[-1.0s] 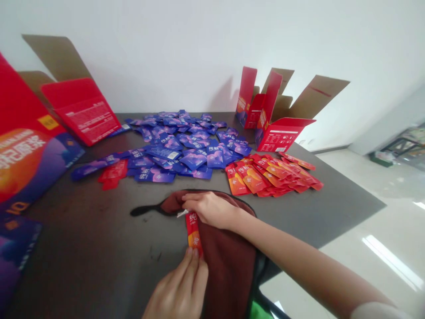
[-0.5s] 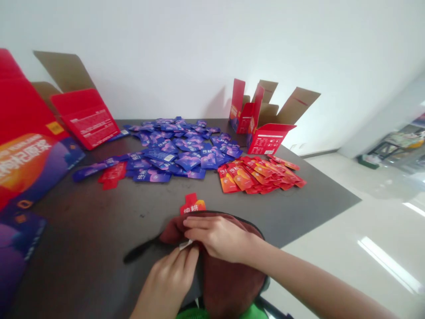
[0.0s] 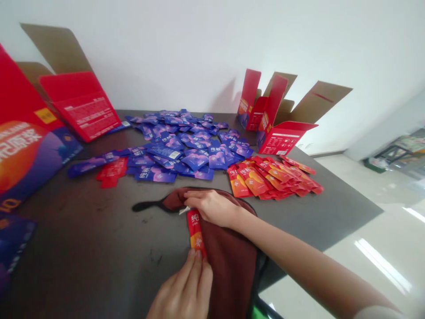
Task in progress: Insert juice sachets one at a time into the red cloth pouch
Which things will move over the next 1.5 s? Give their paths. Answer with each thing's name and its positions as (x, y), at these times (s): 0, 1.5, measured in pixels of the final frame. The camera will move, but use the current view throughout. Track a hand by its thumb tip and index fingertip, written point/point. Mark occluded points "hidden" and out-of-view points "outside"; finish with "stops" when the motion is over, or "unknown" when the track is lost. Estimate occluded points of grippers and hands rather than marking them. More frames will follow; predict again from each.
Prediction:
brown cloth with black trim: (226, 253) (354, 305)
right hand: (195, 206)/(186, 210) (373, 289)/(378, 274)

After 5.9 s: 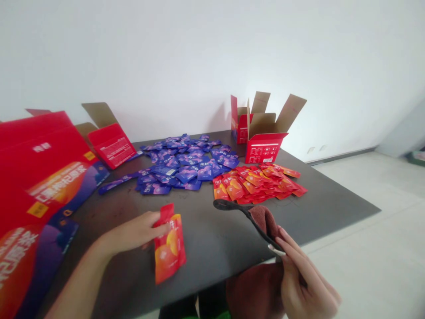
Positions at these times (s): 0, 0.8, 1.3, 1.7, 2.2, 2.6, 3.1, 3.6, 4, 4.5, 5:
brown cloth with black trim: (262, 261) (210, 287) (200, 253) (200, 293) (202, 269) (195, 291) (197, 252) (200, 281) (197, 254) (203, 275) (194, 262)
red-orange juice sachet: (169, 244) (184, 218) (173, 235) (181, 216) (172, 239) (183, 221) (171, 238) (178, 216) (171, 234) (176, 246) (177, 235)
left hand: (176, 225)/(171, 230) (168, 272)/(181, 261) (159, 278)/(176, 257) (158, 284)/(178, 263) (159, 278)/(178, 258) (159, 277)/(178, 262) (155, 277)/(177, 264) (157, 281)/(177, 258) (157, 274)/(178, 262) (156, 276)/(177, 259) (156, 268)/(179, 264)
right hand: (285, 256)/(278, 242) (177, 250)/(171, 248) (181, 214)/(178, 216) (174, 252)/(174, 237) (181, 226)/(175, 225) (173, 252)/(167, 248) (181, 209)/(175, 209) (173, 251)/(170, 246) (179, 210)/(173, 211) (175, 242)/(170, 238) (187, 207)/(174, 200)

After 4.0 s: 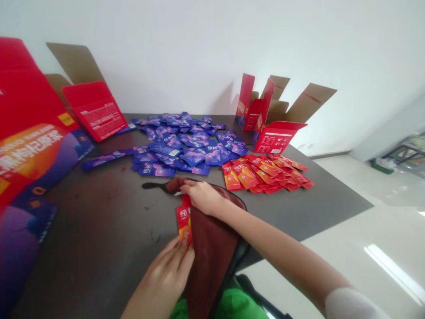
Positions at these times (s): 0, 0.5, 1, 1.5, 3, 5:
brown cloth with black trim: (212, 244) (225, 266) (220, 255) (223, 257) (396, 302) (293, 226)
red-orange juice sachet: (185, 222) (192, 236) (193, 224) (188, 225) (249, 138) hidden
left hand: (174, 267)/(194, 253) (174, 270)/(193, 250) (175, 262)/(197, 256) (178, 263)/(194, 244) (256, 162)/(243, 157) (179, 160)/(175, 156)
right hand: (190, 196)/(182, 197) (190, 231)/(182, 226) (206, 194)/(190, 185) (188, 216)/(179, 212) outside (306, 242)/(307, 227)

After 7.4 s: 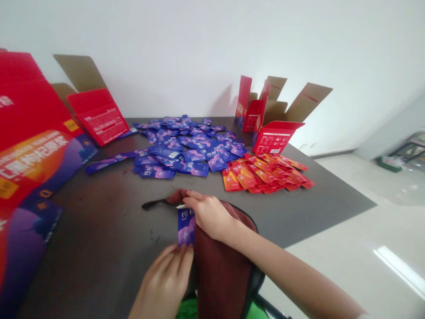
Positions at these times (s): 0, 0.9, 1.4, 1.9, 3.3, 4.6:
brown cloth with black trim: (222, 257) (217, 252) (223, 266) (223, 276) (226, 251) (396, 318)
purple juice sachet: (187, 227) (187, 224) (199, 199) (198, 203) (193, 220) (226, 132)
left hand: (173, 270)/(192, 251) (175, 268)/(193, 251) (184, 258)/(198, 241) (186, 257)/(199, 246) (187, 255)/(200, 244) (234, 159)/(225, 148)
right hand: (193, 210)/(182, 207) (197, 201)/(184, 196) (192, 228)/(185, 222) (202, 224)/(188, 217) (200, 206)/(188, 200) outside

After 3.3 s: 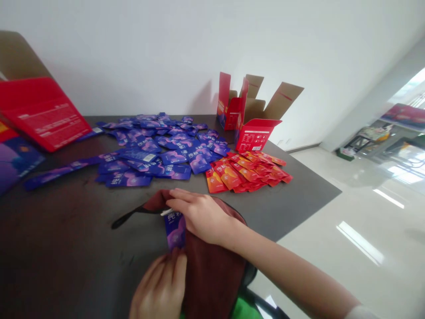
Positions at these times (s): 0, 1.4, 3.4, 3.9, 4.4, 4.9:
brown cloth with black trim: (212, 261) (372, 302) hidden hidden (232, 302) (205, 259)
purple juice sachet: (175, 229) (201, 131) (243, 154) stops
purple juice sachet: (199, 161) (199, 161) (200, 162) (196, 170) (181, 219) (169, 238)
left hand: (168, 274)/(185, 258) (212, 162)/(202, 149) (203, 170)/(200, 164) (190, 179)/(193, 174) (158, 307)/(174, 269) (159, 293)/(179, 265)
right hand: (181, 215)/(167, 210) (401, 281)/(401, 259) unknown

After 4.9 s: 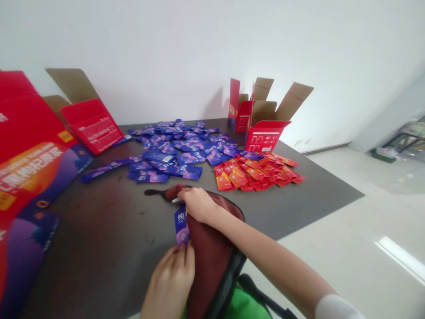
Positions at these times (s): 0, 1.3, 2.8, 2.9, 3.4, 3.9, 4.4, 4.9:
brown cloth with black trim: (212, 248) (221, 270) (217, 243) (214, 241) (345, 264) (350, 255) (354, 250) (283, 236)
purple juice sachet: (182, 226) (187, 206) (186, 221) (187, 220) (203, 159) (263, 156) (264, 161) (264, 161)
left hand: (174, 268)/(190, 250) (177, 264)/(190, 245) (175, 259)/(194, 241) (173, 256)/(194, 242) (202, 176)/(202, 169) (273, 166)/(268, 164) (272, 169)/(263, 167) (197, 179)/(189, 174)
right hand: (188, 204)/(178, 204) (191, 242)/(180, 236) (189, 201)/(177, 200) (191, 196)/(179, 194) (376, 249)/(379, 229) (375, 253)/(384, 236) (367, 253)/(377, 235) (300, 247)/(295, 231)

